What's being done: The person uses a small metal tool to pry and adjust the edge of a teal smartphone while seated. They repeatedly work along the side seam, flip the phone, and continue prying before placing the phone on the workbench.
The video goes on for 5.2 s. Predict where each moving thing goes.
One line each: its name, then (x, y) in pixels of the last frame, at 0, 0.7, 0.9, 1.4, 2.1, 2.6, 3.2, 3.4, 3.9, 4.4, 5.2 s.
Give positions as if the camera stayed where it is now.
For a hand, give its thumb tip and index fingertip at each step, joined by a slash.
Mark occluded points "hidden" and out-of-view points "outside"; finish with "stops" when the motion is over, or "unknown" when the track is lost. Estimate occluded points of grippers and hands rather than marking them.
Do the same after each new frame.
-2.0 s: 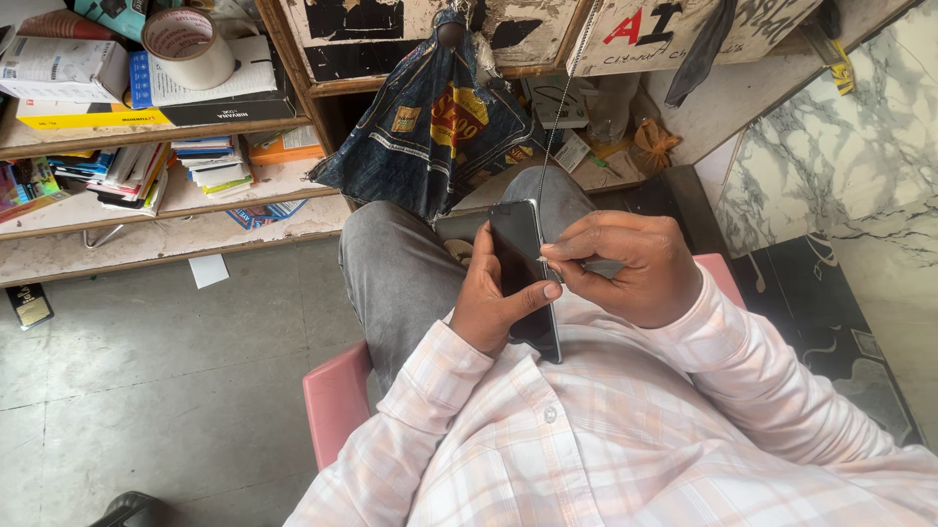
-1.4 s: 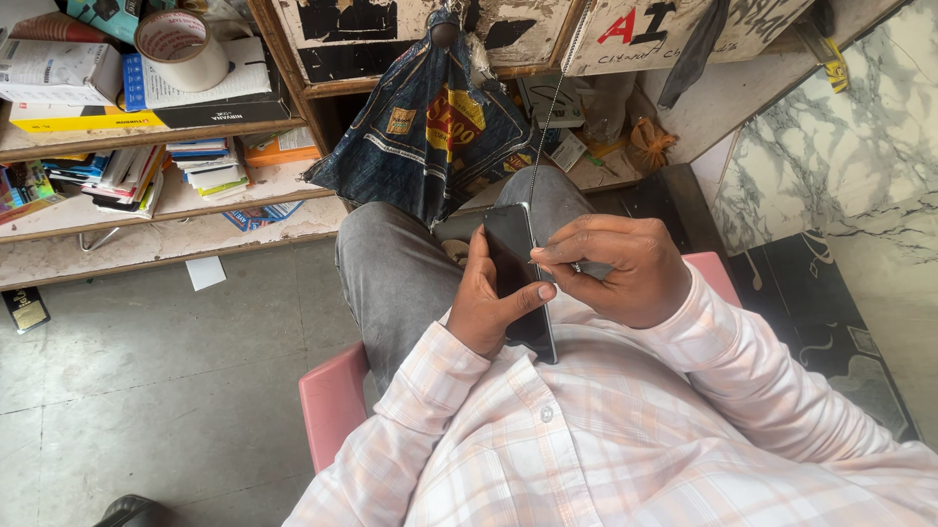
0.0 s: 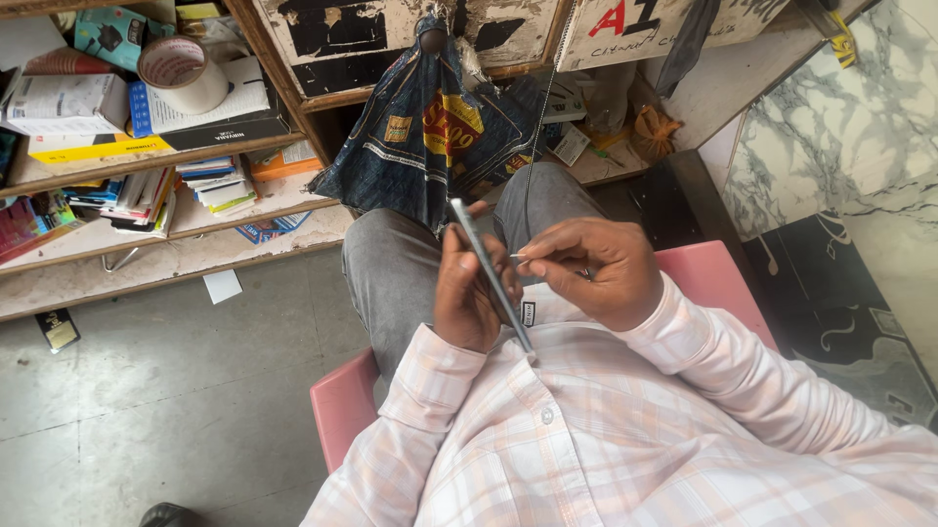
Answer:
teal smartphone: (492, 281) (481, 278) (479, 277) (462, 284) (462, 290) (463, 290) (467, 287) (468, 284) (483, 274) stops
small metal pry blade: (517, 258) (509, 271) (508, 270) (512, 263) (518, 264) (523, 261) (529, 249) (537, 234) (544, 222) (533, 233) (552, 242)
left hand: (469, 254)/(479, 204) (454, 250)/(478, 203) (452, 250)/(477, 204) (420, 250)/(477, 203) (408, 258)/(496, 210) (409, 254)/(498, 208) (407, 245)/(497, 204) (406, 244)/(494, 204) (426, 235)/(492, 203) (432, 240)/(495, 204) (438, 246)/(485, 205)
right hand: (541, 269)/(532, 255) (530, 283)/(522, 271) (531, 282)/(522, 268) (534, 275)/(525, 261) (537, 271)/(533, 258) (538, 271)/(534, 255) (542, 263)/(542, 248) (541, 257)/(545, 244) (555, 241)/(548, 219) (551, 243)/(543, 228) (564, 236)/(555, 221)

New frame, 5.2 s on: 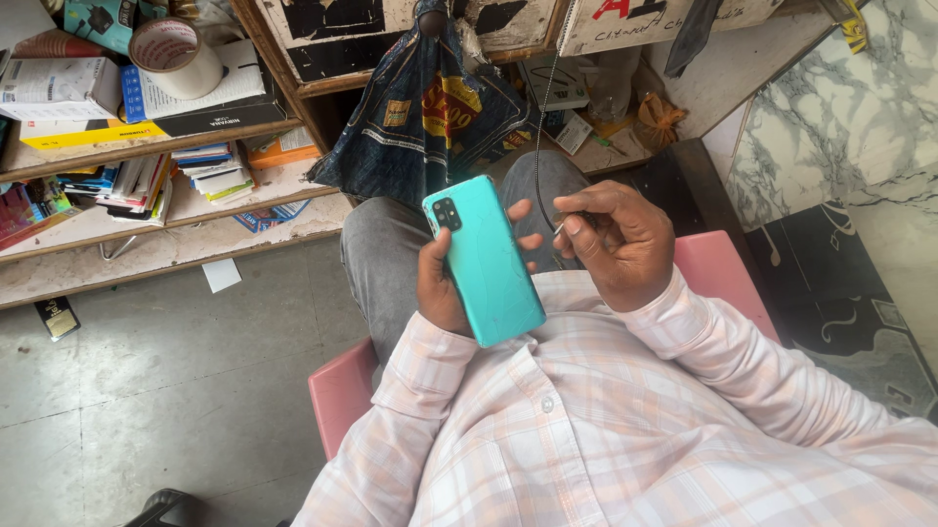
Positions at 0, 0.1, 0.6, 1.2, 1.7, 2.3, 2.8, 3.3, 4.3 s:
teal smartphone: (484, 261) (486, 256) (483, 257) (486, 260) (491, 267) (509, 274) (483, 266) (523, 266) (525, 261)
small metal pry blade: (558, 228) (564, 231) (541, 215) (543, 217) (515, 242) (490, 213) (523, 228) (523, 239) (535, 238)
left hand: (441, 231)/(490, 189) (440, 225)/(489, 195) (430, 225)/(487, 200) (415, 228)/(504, 211) (403, 230)/(489, 184) (412, 239)/(533, 218) (402, 229)/(473, 188) (495, 239)/(469, 189) (540, 266)/(478, 183)
right hand: (571, 223)/(562, 207) (573, 222)/(565, 207) (560, 229)/(551, 202) (550, 236)/(540, 208) (533, 254)/(522, 239) (526, 225)/(527, 220) (536, 233)/(533, 220) (540, 237)/(542, 218) (549, 248)/(549, 233)

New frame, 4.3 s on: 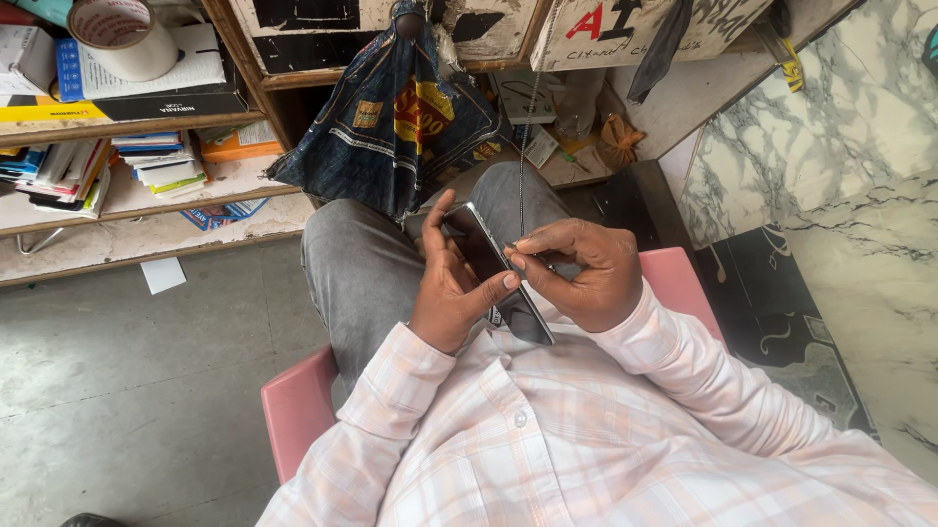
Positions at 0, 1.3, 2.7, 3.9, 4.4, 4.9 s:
teal smartphone: (498, 274) (493, 279) (467, 213) (464, 222) stops
small metal pry blade: (510, 250) (508, 251) (472, 187) (466, 189) stops
left hand: (514, 279)/(452, 192) (518, 282)/(455, 199) (485, 208)/(415, 169) (480, 216)/(414, 172) stops
right hand: (524, 262)/(525, 247) (512, 267)/(518, 257) (485, 199)/(491, 182) (476, 204)/(488, 188) (477, 199)/(481, 187) (477, 200)/(479, 187)

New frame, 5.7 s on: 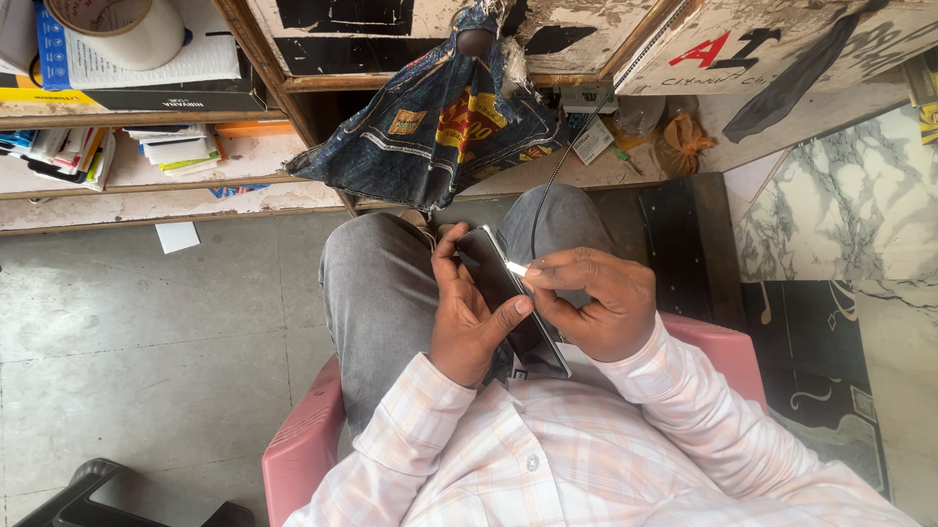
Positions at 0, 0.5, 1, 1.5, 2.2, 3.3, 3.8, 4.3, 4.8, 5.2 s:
teal smartphone: (511, 300) (513, 302) (515, 304) (513, 305) (495, 311) (459, 300) (461, 327) (451, 325) (476, 325) (483, 319)
small metal pry blade: (517, 269) (515, 275) (512, 279) (516, 275) (498, 235) hidden hidden (514, 202) (474, 223) (470, 234)
left hand: (530, 302)/(464, 221) (523, 300)/(468, 223) (524, 302)/(471, 227) (523, 303)/(471, 227) (498, 295)/(454, 223) (454, 271)/(433, 225) (461, 285)/(465, 224) (390, 243)/(460, 257) (452, 245)/(464, 245) (462, 253)/(468, 256)
right hand: (530, 283)/(539, 274) (522, 296)/(535, 286) (524, 300)/(536, 295) (529, 294)/(536, 283) (514, 239)/(523, 221) unknown

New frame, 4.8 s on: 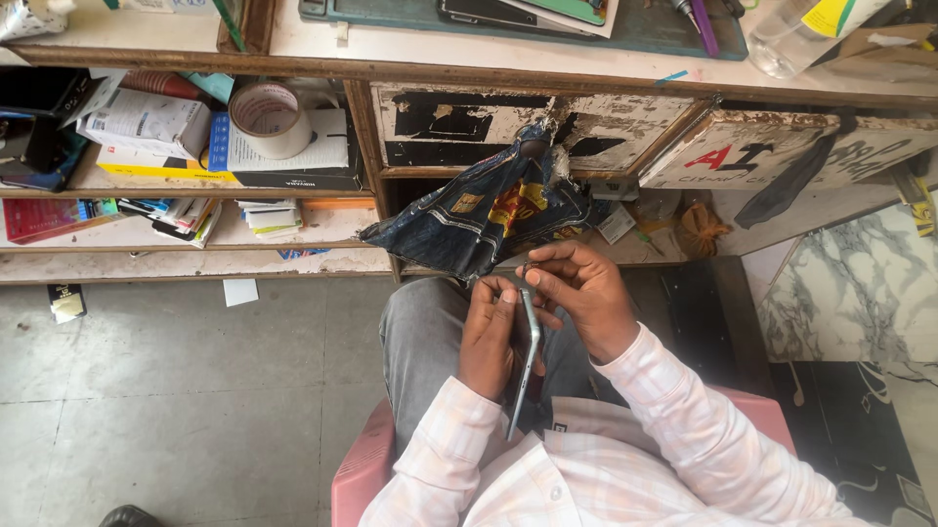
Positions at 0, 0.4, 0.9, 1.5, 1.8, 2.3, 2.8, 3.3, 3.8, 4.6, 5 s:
teal smartphone: (525, 359) (530, 355) (540, 357) stops
small metal pry blade: (523, 274) (518, 283) (534, 285) stops
left hand: (505, 291)/(514, 292) (512, 298)/(517, 301) (527, 299)/(525, 306) stops
right hand: (538, 275)/(535, 258) (535, 282)/(530, 260) (544, 282)/(541, 253) (546, 279)/(540, 264) (549, 279)/(548, 268) (552, 281)/(551, 274) (549, 282)/(547, 274) (552, 283)/(551, 271) (548, 283)/(550, 268) (547, 283)/(550, 257) (546, 294)/(538, 264)

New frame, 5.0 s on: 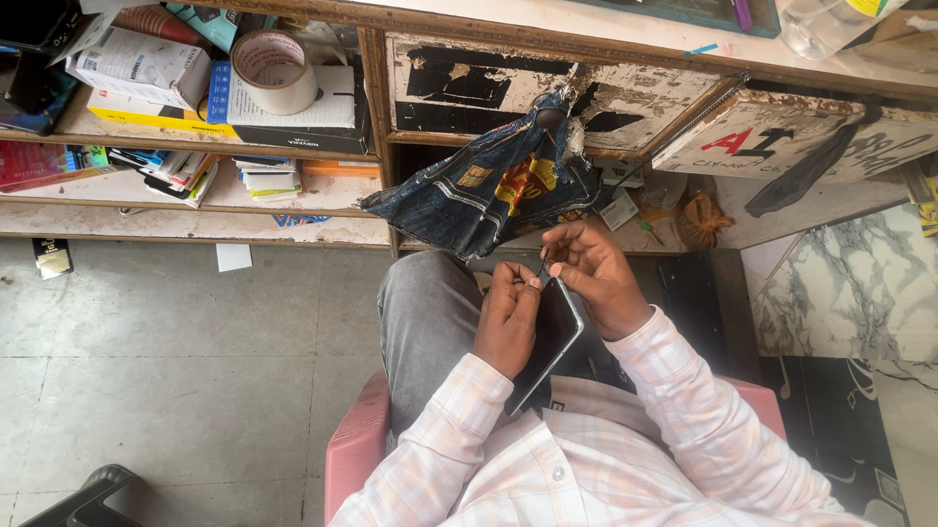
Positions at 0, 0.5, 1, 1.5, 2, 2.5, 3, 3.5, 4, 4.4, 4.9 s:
teal smartphone: (548, 341) (549, 339) (546, 338) (542, 337) (541, 335) (538, 335) (538, 334) (538, 333) (539, 335) (545, 337) (531, 332)
right hand: (555, 273)/(549, 241) (553, 266)/(554, 234) (550, 268)/(556, 228) (549, 270)/(551, 230) (547, 269)/(550, 230) (547, 270)/(549, 232) (548, 269)/(549, 233) (552, 262)/(550, 236) (552, 268)/(548, 249) (553, 266)/(550, 252) (606, 215)/(605, 207)

